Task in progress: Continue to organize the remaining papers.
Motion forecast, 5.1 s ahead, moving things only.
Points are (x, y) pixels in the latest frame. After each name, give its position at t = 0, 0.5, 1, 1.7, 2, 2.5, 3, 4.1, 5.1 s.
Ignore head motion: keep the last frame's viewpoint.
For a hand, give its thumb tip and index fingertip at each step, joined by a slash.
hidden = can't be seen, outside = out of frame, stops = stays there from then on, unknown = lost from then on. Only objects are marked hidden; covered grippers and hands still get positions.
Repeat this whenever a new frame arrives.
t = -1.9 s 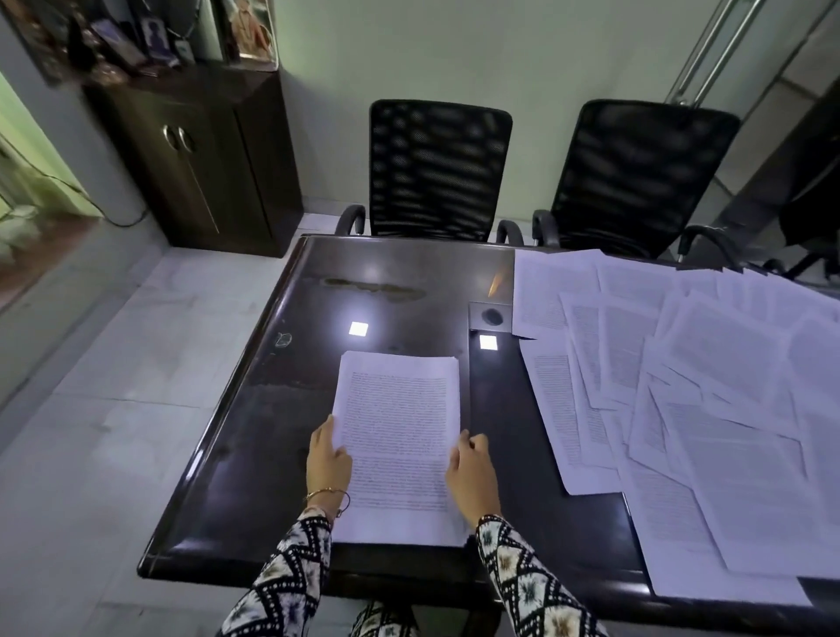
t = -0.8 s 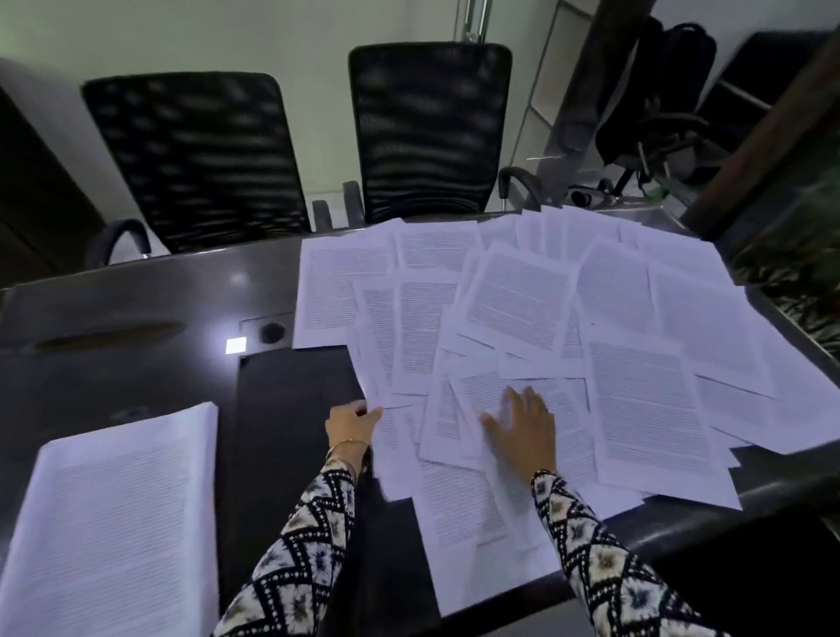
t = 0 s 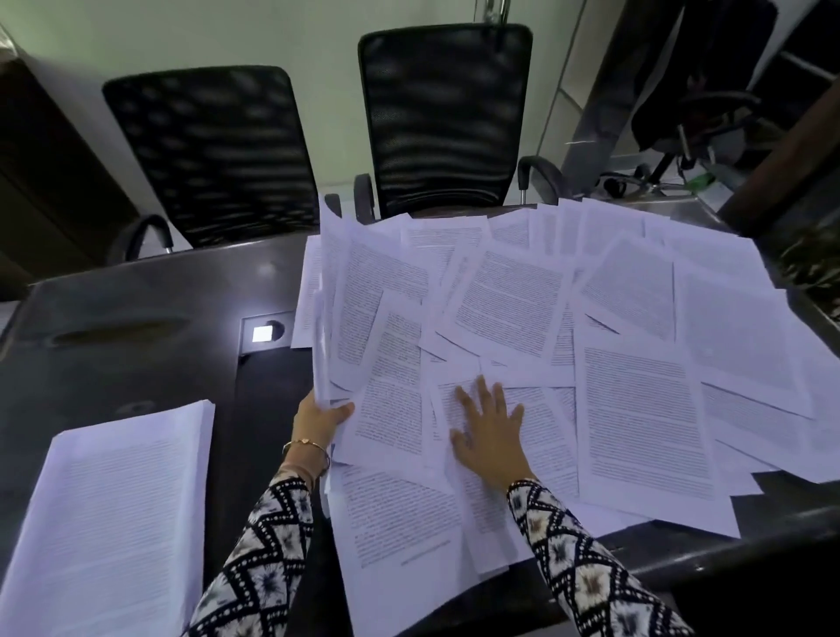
bundle of printed sheets: (387, 401) (312, 396) (351, 402) (334, 365) (339, 368) (344, 388) (350, 436) (341, 415) (331, 404)
left hand: (356, 407)/(343, 393) (252, 402)/(247, 389) (289, 417)/(302, 409) (275, 338)/(298, 343) (270, 341)/(294, 341) (295, 340)/(315, 332) (317, 408)/(320, 406) (289, 399)/(304, 390) (284, 379)/(302, 366)
right hand: (448, 427)/(456, 388) (413, 398)/(418, 384) (386, 387)/(396, 374) (367, 316)/(371, 318) (377, 319)/(372, 313) (361, 311)/(361, 312) (372, 374)/(378, 360) (390, 340)/(379, 361) (371, 341)/(364, 337)

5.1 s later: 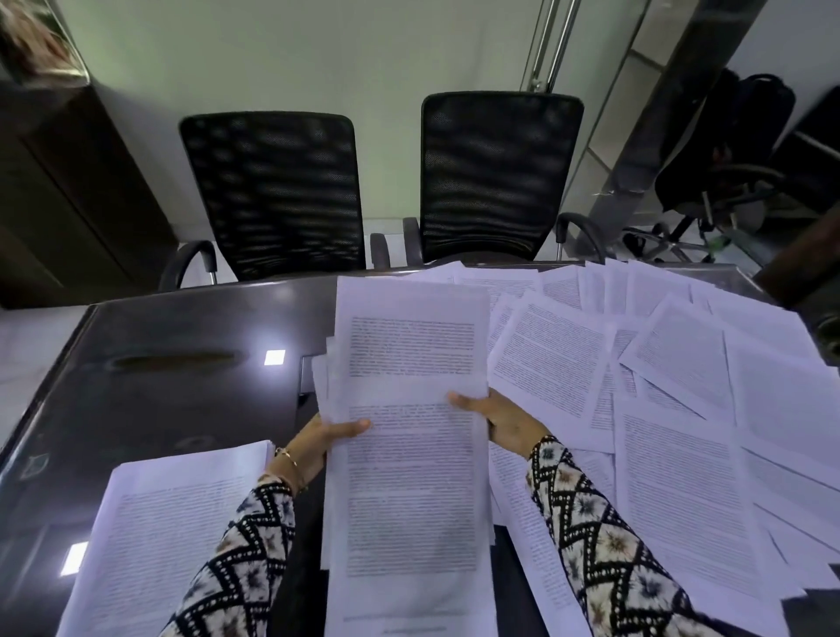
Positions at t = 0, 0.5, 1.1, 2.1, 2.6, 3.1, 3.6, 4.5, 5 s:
bundle of printed sheets: (409, 460) (415, 459) (378, 424) (402, 419) (419, 417) (420, 417) (402, 415) (403, 427) (409, 426)
left hand: (373, 433)/(375, 415) (390, 438)/(387, 422) (341, 437)/(338, 436) (252, 389)/(283, 394) (320, 399)/(324, 402) (327, 424)/(328, 413) (376, 443)/(373, 437) (371, 459)/(369, 437) (376, 398)/(372, 382)
right hand: (450, 396)/(438, 390) (437, 368)/(440, 363) (493, 446)/(482, 454) (493, 449)/(493, 446) (485, 408)/(479, 416) (476, 416)/(475, 422) (439, 465)/(436, 451) (446, 399)/(445, 391) (430, 363)/(427, 355)

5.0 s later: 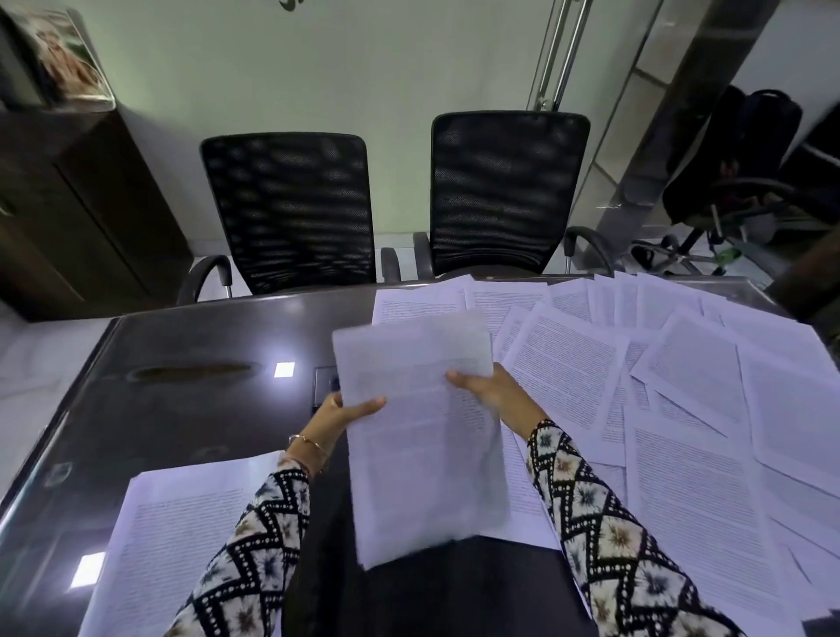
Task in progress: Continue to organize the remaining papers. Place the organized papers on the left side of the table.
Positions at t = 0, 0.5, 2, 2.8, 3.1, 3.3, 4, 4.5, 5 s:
bundle of printed sheets: (423, 437) (375, 417) (423, 443) (387, 501) (262, 547) (197, 578) (195, 596) hidden hidden
left hand: (391, 409)/(386, 394) (358, 434)/(355, 435) (402, 515)/(398, 491) (318, 510)/(321, 508) (166, 598)/(166, 559) outside/(89, 592) outside/(72, 622) (295, 522)/(311, 510) (406, 403)/(400, 389)
right hand: (443, 375)/(440, 367) (464, 418)/(458, 424) (474, 467)/(468, 465) (450, 486)/(446, 469) (331, 532)/(331, 522) (265, 576)/(273, 553) (274, 592)/(288, 564) (364, 510)/(363, 503) (503, 406)/(505, 402)

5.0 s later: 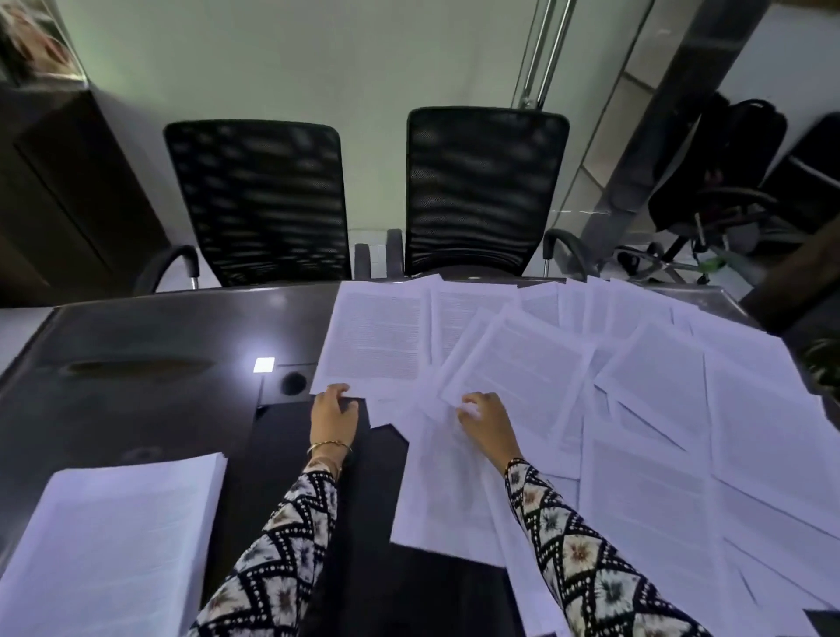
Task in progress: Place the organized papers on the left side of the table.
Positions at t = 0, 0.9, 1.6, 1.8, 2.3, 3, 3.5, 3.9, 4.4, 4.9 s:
bundle of printed sheets: (446, 394) (447, 373) (438, 385) (421, 376) (363, 401) (366, 480) (366, 475) (388, 465) (352, 455) (327, 460)
left hand: (353, 407)/(349, 392) (375, 340)/(358, 345) (434, 352)/(411, 359) (399, 350)/(387, 347) (330, 390)/(325, 384) (272, 479)/(259, 490) (296, 485)/(302, 484) (345, 447)/(332, 449) (300, 449)/(282, 427) (260, 448)/(239, 432)
right hand: (455, 413)/(460, 409) (514, 364)/(548, 361) (462, 362)/(482, 341) (484, 389)/(512, 358) (442, 419)/(467, 381) (415, 451)/(442, 415) (412, 441)/(416, 423) (415, 424)/(429, 405) (445, 453)/(449, 423) (400, 458)/(402, 468)

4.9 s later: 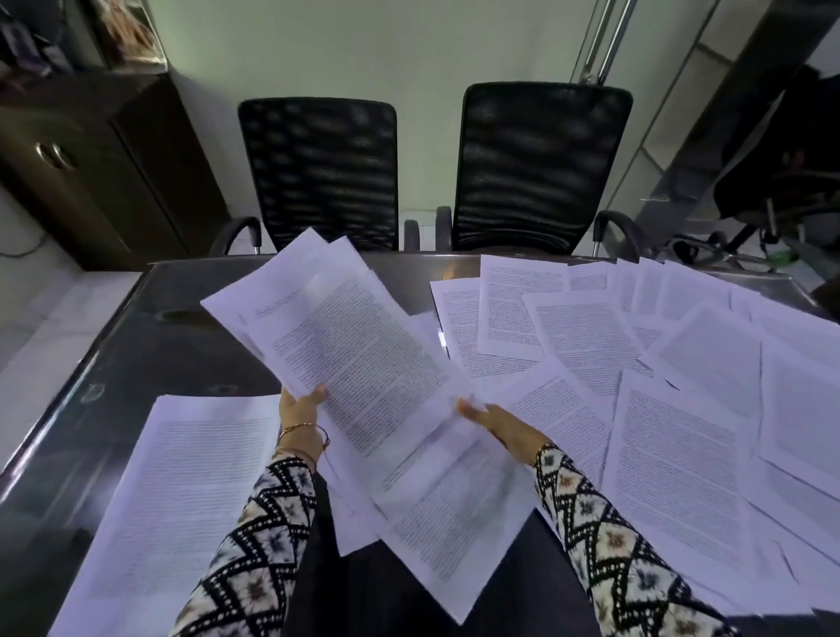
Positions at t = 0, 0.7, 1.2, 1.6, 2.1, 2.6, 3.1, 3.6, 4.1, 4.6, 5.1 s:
bundle of printed sheets: (381, 407) (405, 442) (398, 433) (404, 430) (392, 425) (392, 420) (419, 428) (436, 432) (430, 415) (414, 399) (442, 452)
left hand: (325, 389)/(307, 375) (348, 434)/(356, 420) (360, 433)/(369, 418) (384, 395)/(388, 387) (358, 401)/(355, 406) (367, 420)/(361, 419) (433, 471)/(432, 464) (327, 370)/(333, 394) (361, 404)/(357, 413) (352, 415)/(347, 408) (351, 427)/(362, 434)
right hand: (451, 404)/(449, 418) (487, 454)/(493, 452) (441, 404)/(449, 405) (427, 378)/(435, 371) (462, 406)/(462, 429) (478, 383)/(477, 411) (484, 454)/(490, 445) (515, 444)/(515, 441) (518, 401)/(525, 411) (518, 404)/(539, 415) (478, 447)/(482, 433)

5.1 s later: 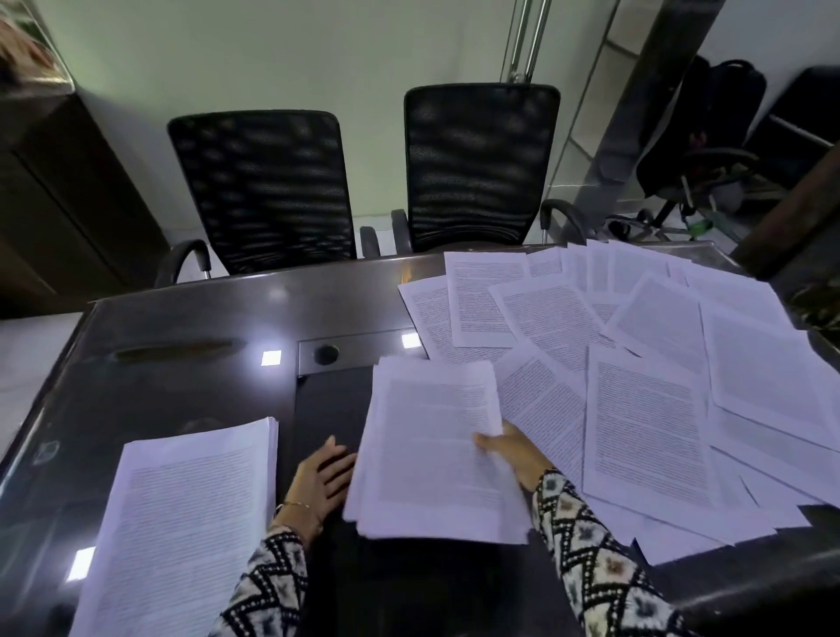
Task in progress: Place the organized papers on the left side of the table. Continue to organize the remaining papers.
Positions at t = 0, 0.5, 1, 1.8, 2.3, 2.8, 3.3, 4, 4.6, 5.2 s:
thick stack of printed papers: (181, 528) (181, 528) (181, 528) (181, 528) (181, 528) (181, 528) (181, 528) (181, 528) (202, 548) (326, 483)
bundle of printed sheets: (436, 449) (440, 472) (442, 436) (451, 433) (403, 422) (411, 440) (427, 443) (275, 486) (192, 551) (318, 486)
left hand: (344, 440)/(355, 445) (392, 427)/(391, 428) (389, 382)/(384, 382) (387, 436)/(377, 433) (384, 421)/(386, 432) (388, 449)/(380, 446) (385, 399)/(379, 394) (191, 507)/(190, 496) (96, 610)/(94, 579) (244, 535)/(240, 497)
right hand: (470, 439)/(472, 425) (468, 435)/(465, 433) (477, 372)/(470, 382) (489, 414)/(487, 408) (462, 441)/(458, 429) (442, 423)/(439, 426) (429, 381)/(428, 356) (332, 438)/(330, 444) (266, 511)/(281, 502) (388, 495)/(387, 478)

